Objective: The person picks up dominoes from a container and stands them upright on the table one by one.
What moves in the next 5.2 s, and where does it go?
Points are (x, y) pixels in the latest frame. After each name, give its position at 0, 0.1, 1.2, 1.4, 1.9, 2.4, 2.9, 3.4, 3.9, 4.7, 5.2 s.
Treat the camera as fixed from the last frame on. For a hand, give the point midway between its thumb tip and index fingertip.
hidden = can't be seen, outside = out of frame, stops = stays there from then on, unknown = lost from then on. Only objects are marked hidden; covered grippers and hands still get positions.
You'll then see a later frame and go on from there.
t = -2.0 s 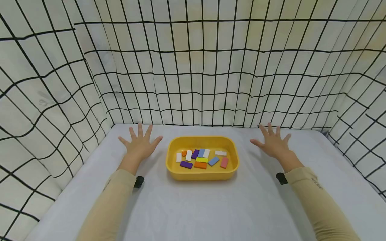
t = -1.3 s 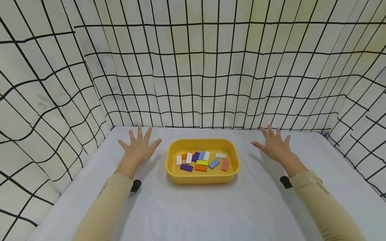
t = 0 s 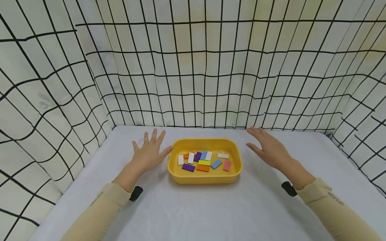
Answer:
light blue domino: (216, 164) (216, 164) (216, 164) (216, 164) (216, 164) (215, 165) (215, 164) (215, 164) (215, 163) (218, 153) (223, 148)
left hand: (161, 139) (164, 140) (171, 152) unknown
right hand: (239, 137) (237, 139) (213, 156) (210, 160) (206, 164) (205, 166) (205, 165) (206, 165) (207, 163) (210, 153) (216, 147)

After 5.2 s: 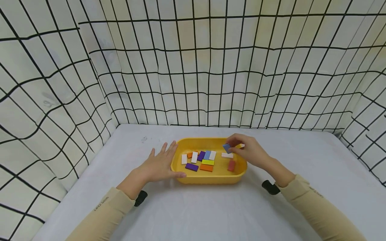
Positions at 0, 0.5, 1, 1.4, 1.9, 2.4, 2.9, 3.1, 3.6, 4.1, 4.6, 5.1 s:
light blue domino: (227, 148) (239, 143) (250, 139) (257, 137) (260, 138) stops
right hand: (220, 147) (233, 142) (244, 138) (251, 136) (254, 137) (253, 139) (255, 138) (255, 138) (255, 138) (258, 136) (258, 134) (245, 139)

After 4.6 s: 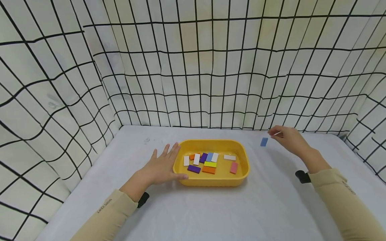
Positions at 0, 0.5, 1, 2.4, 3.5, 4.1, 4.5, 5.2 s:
pink domino: (233, 168) (233, 168) (233, 168) (232, 169) (229, 165) (229, 161) (230, 156) (235, 148)
right hand: (261, 136) (248, 141) (231, 151) (218, 170) (219, 167) (220, 161) (221, 157) (226, 148)

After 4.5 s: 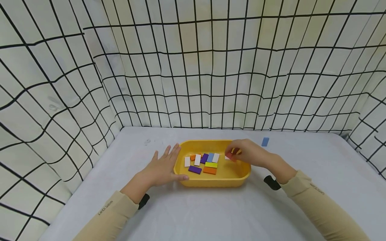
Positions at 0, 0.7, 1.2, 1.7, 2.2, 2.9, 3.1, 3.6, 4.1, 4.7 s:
pink domino: (231, 156) (236, 148) (245, 145) (256, 140) (266, 138) (277, 139) (278, 139) (276, 140) stops
right hand: (222, 157) (227, 148) (235, 144) (247, 138) (258, 135) (268, 136) (270, 136) (269, 138) (269, 139) (266, 140)

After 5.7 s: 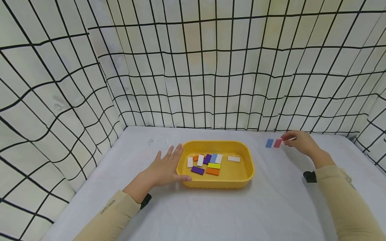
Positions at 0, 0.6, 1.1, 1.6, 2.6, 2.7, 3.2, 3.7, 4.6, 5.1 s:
white domino: (234, 159) (234, 159) (234, 159) (234, 159) (234, 159) (234, 159) (234, 159) (231, 158) (230, 152) (233, 150)
right hand: (274, 140) (280, 133) (270, 132) (254, 138) (224, 155) (221, 156) (220, 157) (220, 157) (219, 154) (223, 150)

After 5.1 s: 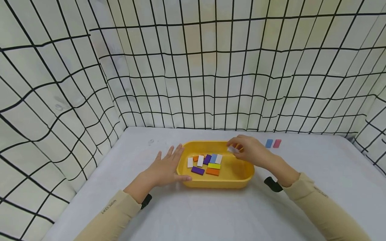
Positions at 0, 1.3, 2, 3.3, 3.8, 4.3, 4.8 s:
white domino: (233, 150) (247, 147) (255, 144) (276, 140) (285, 137) (290, 139) (287, 142)
right hand: (223, 151) (236, 147) (245, 142) (267, 138) (278, 134) (283, 136) (282, 139)

